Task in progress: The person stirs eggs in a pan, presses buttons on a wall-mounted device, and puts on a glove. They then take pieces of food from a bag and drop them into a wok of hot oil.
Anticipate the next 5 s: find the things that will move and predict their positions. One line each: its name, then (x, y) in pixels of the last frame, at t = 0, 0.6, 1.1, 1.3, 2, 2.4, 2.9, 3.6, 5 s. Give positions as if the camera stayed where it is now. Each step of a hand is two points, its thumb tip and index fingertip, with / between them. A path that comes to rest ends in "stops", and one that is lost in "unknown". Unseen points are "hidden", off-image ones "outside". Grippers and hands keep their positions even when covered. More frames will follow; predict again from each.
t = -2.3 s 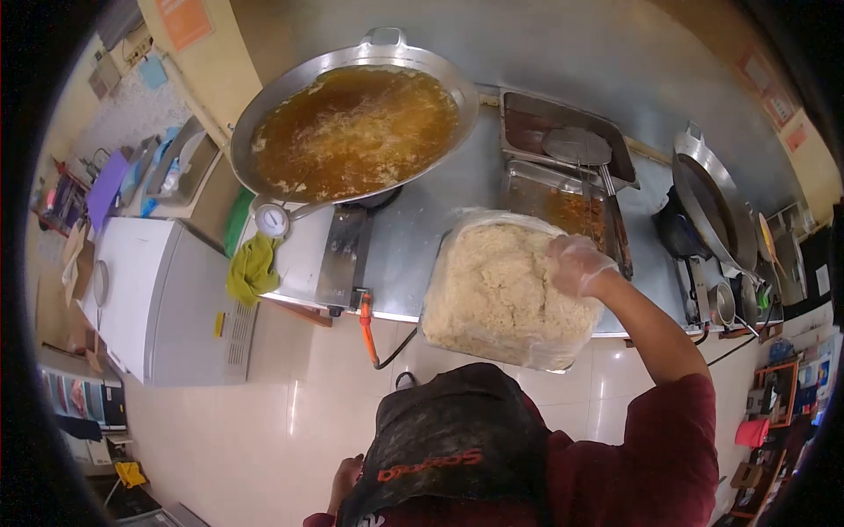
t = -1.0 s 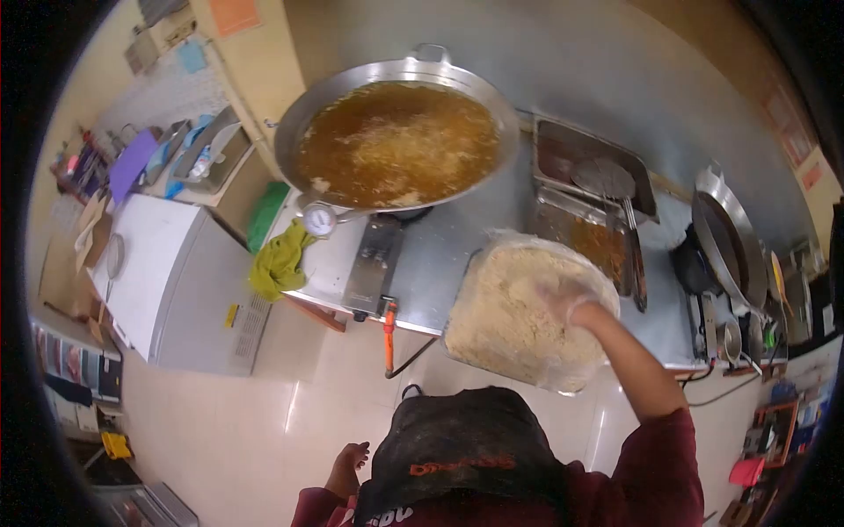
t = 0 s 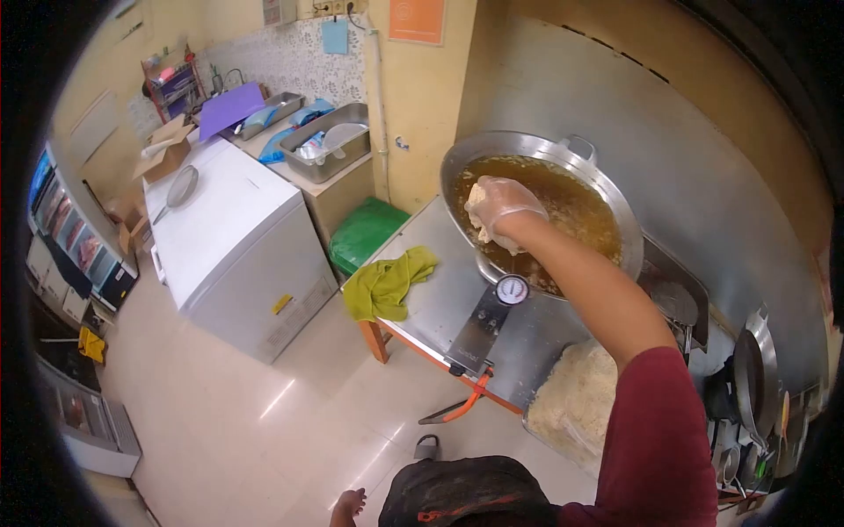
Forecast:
flour-coated piece of food: hidden hidden hidden hidden hidden hidden (672, 399) (674, 390) (651, 309)
left hand: (362, 491)/(367, 498) (373, 499)/(373, 506) (389, 476)/(384, 486) (405, 486)/(400, 492) (406, 504)/(406, 501) (413, 483)/(412, 491) (409, 484)/(407, 494) (391, 498)/(389, 508) (367, 479)/(368, 487)
right hand: (476, 205)/(488, 184) (680, 346)/(679, 341) (654, 424)/(645, 406) (654, 424)/(645, 411) (667, 421)/(664, 415) (658, 399)/(662, 386) (671, 405)/(675, 399) (676, 406)/(679, 390) (654, 324)/(666, 304)

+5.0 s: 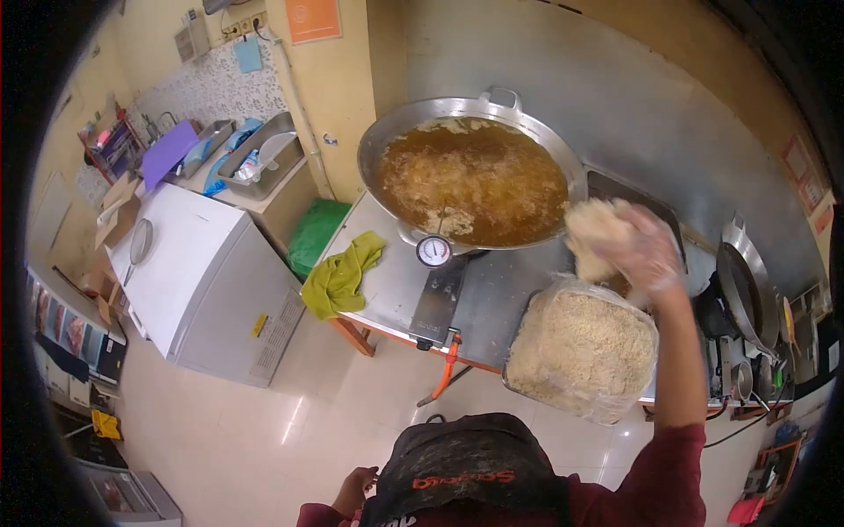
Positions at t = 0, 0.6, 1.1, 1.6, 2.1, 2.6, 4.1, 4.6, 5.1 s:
tray of breading flour in a clear plastic bag: (582, 349) (582, 349) (582, 349) (581, 354) (607, 353) (611, 358) (622, 349) stops
flour-coated piece of food: (595, 237) (485, 223) hidden hidden hidden hidden hidden hidden hidden
left hand: (375, 473)/(379, 481) (380, 491)/(383, 496) (425, 440)/(421, 450) (579, 273)/(564, 270) (617, 332)/(617, 334) (636, 314)/(628, 305) (657, 377)/(656, 370) (628, 365)/(630, 358) (624, 357)/(628, 342)
right hand: (598, 251)/(610, 228) (592, 264)/(592, 262) (630, 308)/(633, 305) (625, 301)/(624, 295) (653, 323)/(653, 313) (642, 312)/(636, 293) (627, 356)/(620, 351) (662, 388)/(655, 385) (645, 342)/(645, 319)

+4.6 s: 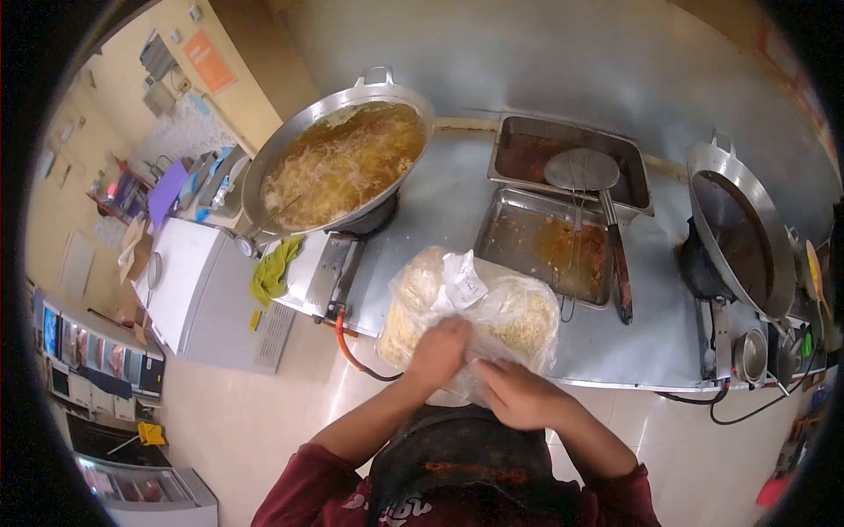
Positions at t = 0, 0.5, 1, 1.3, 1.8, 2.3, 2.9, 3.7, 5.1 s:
tray of breading flour in a clear plastic bag: (470, 323) (467, 332) (457, 328) (468, 318) (466, 325) (460, 339) (265, 383) (178, 312) (188, 253)
left hand: (462, 346)/(464, 337) (443, 336)/(441, 317) (463, 340)/(454, 322) (433, 349)/(427, 322) (371, 304)/(371, 311) (387, 293)/(398, 313) (217, 378)/(234, 384) (146, 339)/(157, 337) (166, 283)/(166, 284)
right hand: (486, 386)/(481, 378) (481, 318)/(475, 287) (504, 335)/(493, 327) (498, 413)/(487, 402) (564, 363)/(557, 360) (512, 318)/(498, 315) (278, 333)/(282, 333) (192, 269)/(195, 273) (162, 211)/(165, 211)

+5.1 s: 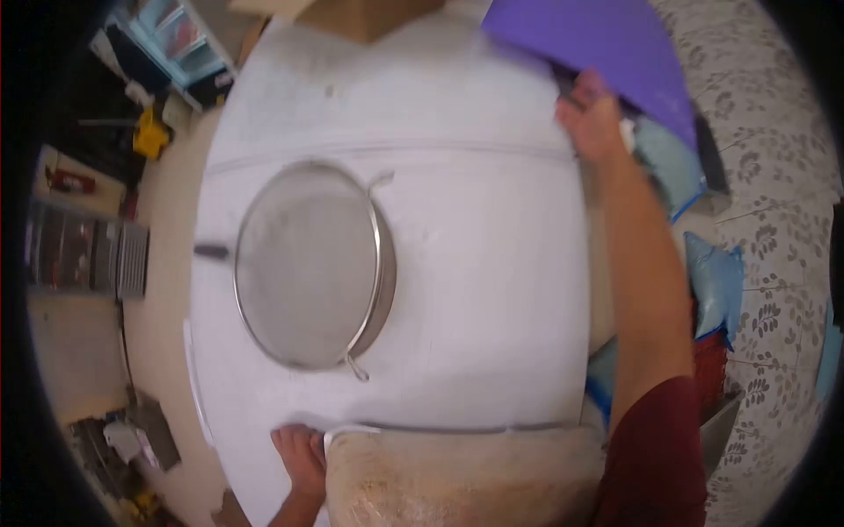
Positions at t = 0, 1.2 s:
purple cutting board: (600, 46) (757, 178)

